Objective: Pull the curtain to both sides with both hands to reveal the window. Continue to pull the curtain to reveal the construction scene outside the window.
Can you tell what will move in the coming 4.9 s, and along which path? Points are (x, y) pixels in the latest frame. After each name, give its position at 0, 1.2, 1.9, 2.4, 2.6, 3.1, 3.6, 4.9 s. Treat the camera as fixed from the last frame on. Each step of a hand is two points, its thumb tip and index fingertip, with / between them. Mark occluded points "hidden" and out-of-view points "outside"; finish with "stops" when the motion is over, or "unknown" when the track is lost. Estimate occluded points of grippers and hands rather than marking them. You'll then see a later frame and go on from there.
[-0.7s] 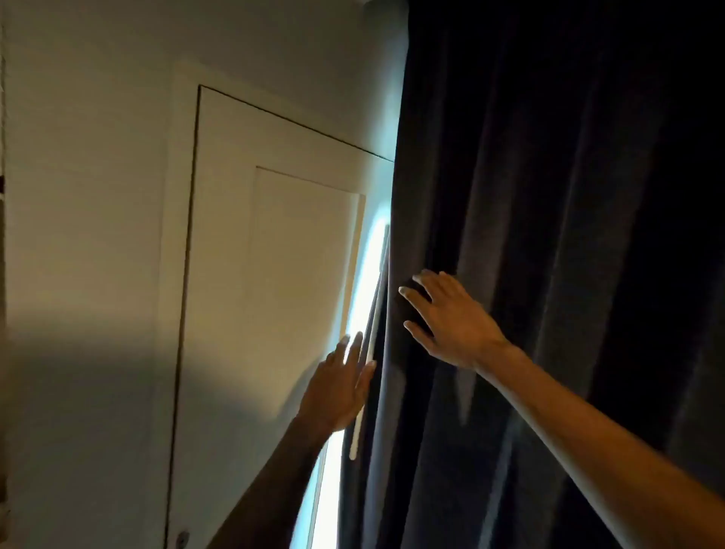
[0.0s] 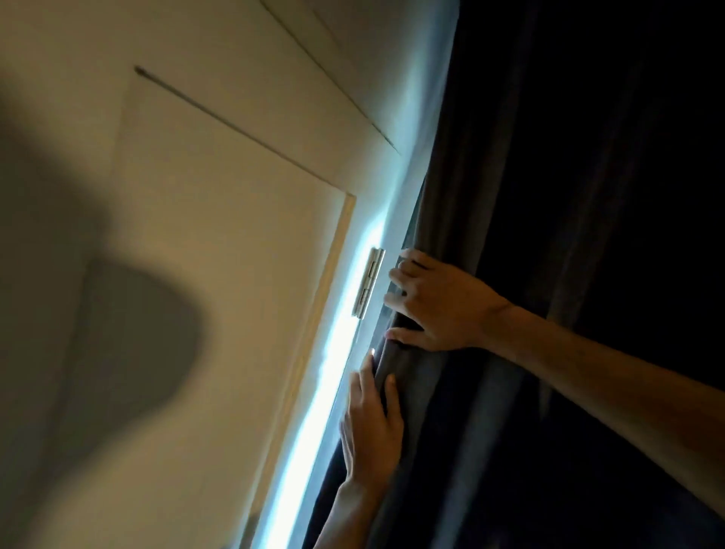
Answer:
dark gray curtain: (555, 283) (579, 324) (567, 376) (684, 428) outside outside hidden hidden
left hand: (391, 375)/(379, 351) (423, 406)/(402, 393) (399, 398)/(399, 400) (465, 394)/(469, 404) (531, 405)/(534, 422) outside unknown
right hand: (386, 329)/(399, 292) (405, 312)/(440, 283) (414, 308)/(452, 293) (534, 302)/(575, 305) (638, 312)/(670, 324) outside unknown

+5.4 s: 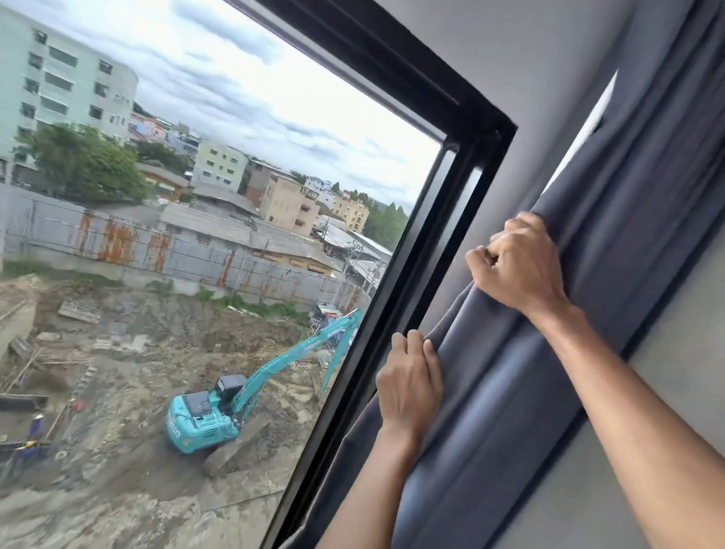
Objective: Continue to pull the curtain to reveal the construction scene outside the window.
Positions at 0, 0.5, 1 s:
dark gray curtain: (549, 323) (572, 325) (550, 309)
left hand: (426, 338)/(422, 353) (438, 355)/(437, 374) (415, 355)/(407, 370)
right hand: (482, 245)/(494, 268) (492, 267)/(505, 287) (468, 258)/(479, 281)

